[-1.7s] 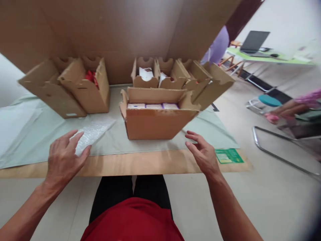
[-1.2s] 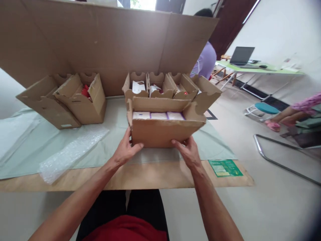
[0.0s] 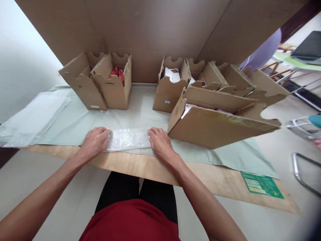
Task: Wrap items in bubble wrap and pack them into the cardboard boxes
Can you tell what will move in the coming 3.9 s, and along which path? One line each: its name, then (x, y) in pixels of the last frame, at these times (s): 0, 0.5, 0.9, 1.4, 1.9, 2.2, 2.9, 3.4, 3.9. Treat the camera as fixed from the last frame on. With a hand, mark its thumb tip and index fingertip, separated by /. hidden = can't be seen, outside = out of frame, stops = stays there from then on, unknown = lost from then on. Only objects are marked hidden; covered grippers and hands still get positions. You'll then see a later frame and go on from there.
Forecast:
bubble wrap sheet: (129, 139) (116, 139) (126, 162) (118, 159) (122, 138) (127, 135) (129, 137) (126, 143) (128, 164)
left hand: (106, 136)/(110, 131) (100, 124)/(100, 126) (94, 173)/(97, 171) (95, 144)/(101, 138) (118, 132)/(119, 121) (122, 138)/(121, 126) (122, 146)/(123, 132) (117, 172)/(122, 152) (98, 169)/(103, 168)
right hand: (152, 136)/(147, 134) (161, 131)/(159, 133) (157, 142)/(154, 135) (150, 134)/(149, 138) (142, 127)/(138, 117) (139, 132)/(142, 122) (145, 142)/(146, 130) (146, 175)/(148, 153) (158, 181)/(154, 183)

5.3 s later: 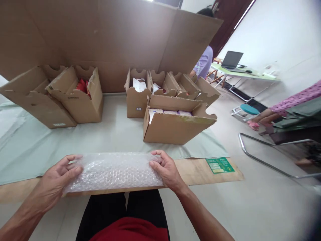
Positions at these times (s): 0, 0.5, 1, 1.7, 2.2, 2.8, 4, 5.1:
cardboard box with purple-and-white packs: (176, 122) (176, 122) (176, 122) (176, 122) (176, 122) (174, 124) (119, 124) (105, 115)
bubble wrap sheet: (116, 171) (145, 141) (171, 108) (172, 113) (170, 115) (117, 81) stops
left hand: (85, 164)/(84, 159) (111, 136)/(113, 137) (155, 105)/(156, 110) (166, 100)/(166, 105) (168, 118)/(170, 117) unknown
right hand: (150, 161)/(150, 155) (201, 149)/(194, 147) (211, 114)/(203, 115) (209, 105)/(200, 106) (194, 113)/(187, 117) (203, 126)/(197, 116) (158, 127)/(159, 111) (127, 123)/(124, 120)

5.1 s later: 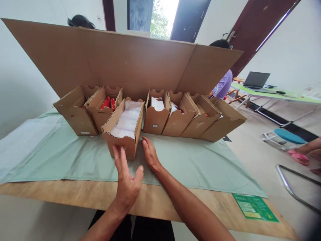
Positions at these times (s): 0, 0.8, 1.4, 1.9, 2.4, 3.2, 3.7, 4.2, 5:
cardboard box with purple-and-white packs: (124, 130) (134, 109) stops
cardboard box with red snack bag: (104, 107) (104, 107) (103, 110) (125, 154) (130, 155) (171, 139) (165, 139) stops
bubble wrap sheet: hidden hidden hidden hidden hidden outside outside (17, 159) (169, 217)
left hand: (139, 165)/(122, 146) (145, 145)/(141, 131) (103, 159)/(106, 152) (96, 168)/(88, 151) (106, 171)/(98, 158) (105, 163)/(106, 151) (11, 154)/(13, 156) (46, 170)/(49, 173) outside
right hand: (143, 140)/(140, 136) (140, 145)/(140, 139) (108, 113)/(104, 112) (171, 157)/(166, 148) (149, 184)/(156, 161) (173, 168)/(177, 167) unknown

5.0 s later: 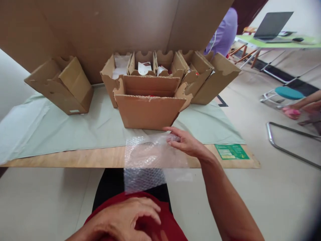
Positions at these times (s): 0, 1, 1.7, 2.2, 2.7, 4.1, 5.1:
bubble wrap sheet: (153, 159) (148, 142) (155, 137) (127, 147) (110, 136) (115, 136) (108, 133)
left hand: outside/(165, 230) (127, 127)/(125, 117) (131, 130)/(132, 115) (108, 135)/(104, 126) (95, 121)/(96, 112) (114, 141)/(116, 130) (96, 140)/(98, 142)
right hand: (168, 142)/(161, 130) (166, 128)/(162, 124) (180, 134)/(177, 126) (155, 137)/(154, 129) (138, 129)/(137, 114) (127, 136)/(127, 125) (139, 144)/(139, 132)

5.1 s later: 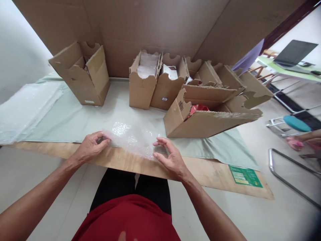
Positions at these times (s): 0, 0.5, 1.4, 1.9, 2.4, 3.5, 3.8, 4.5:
bubble wrap sheet: (132, 139) (130, 147) (132, 142) (134, 144) (136, 141) (127, 138) (126, 136) (124, 147)
left hand: (110, 139)/(110, 141) (107, 143)/(106, 144) (107, 139)/(108, 130) (112, 139)/(108, 141) (113, 128)/(111, 126) (125, 144)/(123, 132) (126, 146)/(121, 132) (116, 147)/(115, 138)
right hand: (155, 152)/(156, 139) (151, 166)/(146, 167) (153, 143)/(154, 136) (155, 145)/(155, 137) (156, 145)/(156, 137) (139, 152)/(131, 146) (136, 149)/(130, 146) (126, 142)/(126, 135)

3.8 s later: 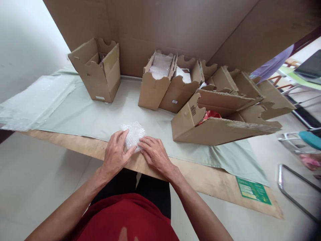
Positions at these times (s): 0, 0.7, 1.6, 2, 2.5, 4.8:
cardboard box with red snack bag: (218, 119) (218, 119) (218, 119) (218, 119) (220, 125) (202, 134)
bubble wrap sheet: (133, 135) (130, 146) (151, 167) (262, 154) (288, 120) (237, 138)
left hand: (133, 145)/(129, 131) (123, 145)/(122, 136) (148, 162)/(150, 152) (197, 136)/(207, 121) (223, 139)/(229, 142) (200, 143)/(185, 119)
right hand: (142, 149)/(136, 146) (133, 141)/(133, 134) (152, 165)/(151, 146) (263, 149)/(265, 143) (300, 117)/(280, 115) (239, 156)/(233, 148)

